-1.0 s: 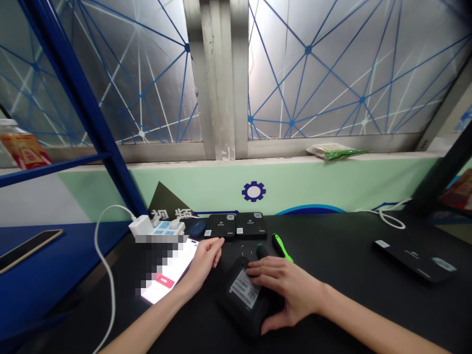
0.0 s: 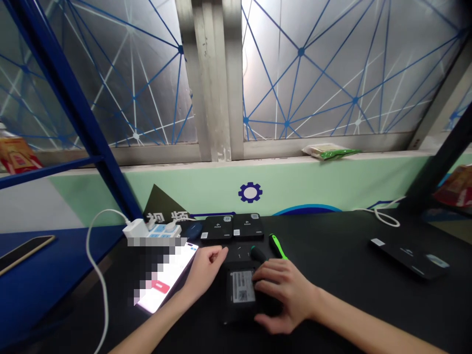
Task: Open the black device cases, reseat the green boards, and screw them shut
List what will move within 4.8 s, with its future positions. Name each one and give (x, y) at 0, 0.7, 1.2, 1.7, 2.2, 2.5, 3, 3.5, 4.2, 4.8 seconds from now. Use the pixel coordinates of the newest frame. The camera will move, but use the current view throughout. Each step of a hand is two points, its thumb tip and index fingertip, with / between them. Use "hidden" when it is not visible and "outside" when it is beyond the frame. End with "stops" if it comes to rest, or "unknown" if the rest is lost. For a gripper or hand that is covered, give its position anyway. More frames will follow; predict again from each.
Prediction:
dark green and black screwdriver: (259, 255) (267, 266) (274, 246) (267, 237) (261, 226) (256, 227) stops
left hand: (228, 249)/(214, 268) (232, 261)/(235, 261) (241, 318)/(245, 267) (241, 316)/(242, 268) (240, 313)/(237, 271) (243, 313)/(238, 272) (241, 316)/(239, 273) (244, 311)/(238, 272) unknown
right hand: (259, 323)/(256, 300) (270, 271)/(260, 255) (270, 241)/(271, 221) (268, 234)/(263, 223) (255, 205)/(253, 219) (249, 208)/(255, 224) (252, 208)/(255, 225) (254, 207)/(254, 215) (262, 199)/(260, 215) (253, 203)/(252, 214)

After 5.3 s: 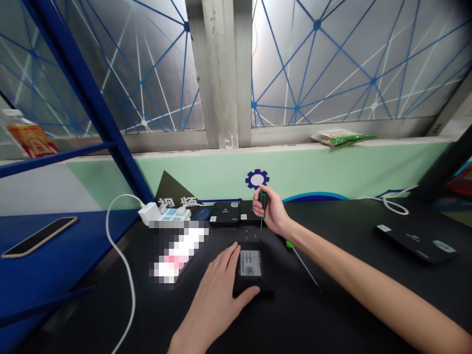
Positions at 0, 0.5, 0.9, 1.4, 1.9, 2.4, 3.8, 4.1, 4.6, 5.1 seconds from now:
right hand: (259, 186)/(260, 198) (258, 187)/(267, 196) (259, 184)/(270, 198) (259, 188)/(272, 201) (258, 190)/(272, 204) (259, 190)/(275, 204) (259, 185)/(269, 197) (257, 188)/(267, 198) (255, 190)/(266, 200) (245, 192)/(258, 205)

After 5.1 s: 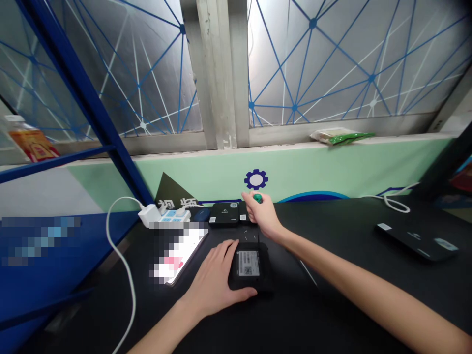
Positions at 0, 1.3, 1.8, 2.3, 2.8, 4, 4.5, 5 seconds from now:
left hand: (254, 292)/(240, 242) (253, 298)/(243, 243) (250, 302)/(244, 246) (250, 300)/(244, 245) (251, 299)/(244, 245) (248, 298)/(244, 245) (246, 307)/(244, 248) (246, 306)/(244, 247)
right hand: (242, 193)/(256, 206) (262, 183)/(265, 197) (261, 186)/(264, 198) (258, 188)/(263, 199) (259, 186)/(264, 197) (258, 184)/(263, 198) (257, 195)/(252, 198) unknown

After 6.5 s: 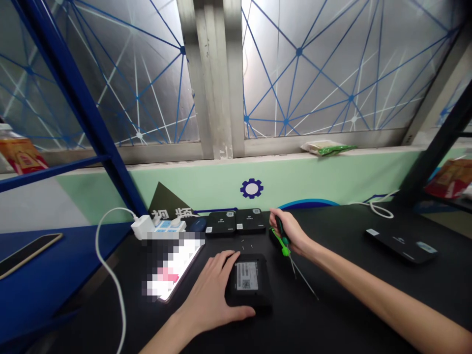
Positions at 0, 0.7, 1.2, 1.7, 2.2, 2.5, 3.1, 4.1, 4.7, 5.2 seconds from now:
black case cover with white label: (249, 278) (249, 278) (249, 278) (247, 278) (247, 278) (248, 277) (248, 280) (236, 227) stops
dark green and black screwdriver: (285, 242) (285, 269) (278, 271) hidden hidden hidden hidden (278, 290) stops
left hand: (253, 314)/(242, 253) (250, 304)/(242, 253) (227, 262)/(232, 256) (221, 268)/(225, 251) (221, 268)/(225, 251) (221, 268)/(225, 251) (221, 268)/(226, 251) (222, 268)/(225, 252) (222, 268)/(226, 251) (225, 263)/(228, 253)
right hand: (270, 210)/(277, 224) (263, 238)/(272, 248) (262, 240)/(266, 249) (259, 306)/(242, 262) (260, 311)/(242, 265) (262, 309)/(244, 265) (263, 315)/(245, 271) (241, 242)/(240, 224) (250, 235)/(248, 234) (278, 239)/(287, 246)

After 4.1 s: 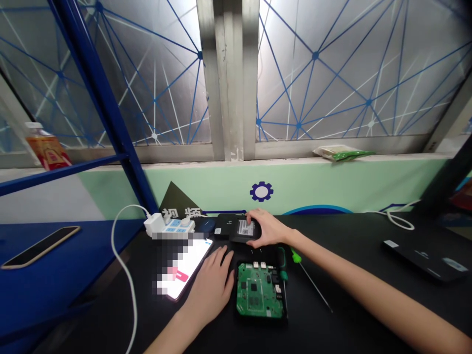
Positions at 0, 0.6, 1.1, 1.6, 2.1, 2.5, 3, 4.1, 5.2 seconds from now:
green circuit board: (260, 289) (260, 289) (260, 289) (260, 289) (259, 289) (259, 289) (261, 288) (283, 256) (271, 275)
right hand: (251, 245)/(250, 226) (261, 238)/(258, 236) (290, 244)/(299, 252) (276, 279)/(274, 275) (275, 274)/(270, 271) (274, 280)/(270, 272) (277, 278)/(276, 279) (285, 254)/(286, 258) (281, 274)/(281, 273)

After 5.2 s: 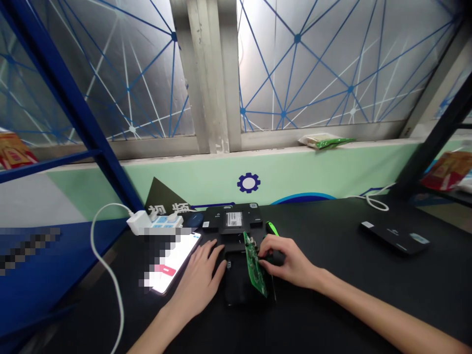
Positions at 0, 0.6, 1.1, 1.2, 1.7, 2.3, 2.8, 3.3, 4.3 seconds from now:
green circuit board: (254, 264) (247, 270) (244, 274) (244, 275) (245, 277) (246, 278) (248, 277) stops
right hand: (263, 262)/(264, 261) (261, 267)/(259, 265) (261, 268)/(261, 267) (261, 269)/(261, 268) (260, 270)/(260, 269) (262, 271)/(261, 268) (260, 268)/(259, 266) (260, 248)/(253, 240) (236, 234)/(232, 211)

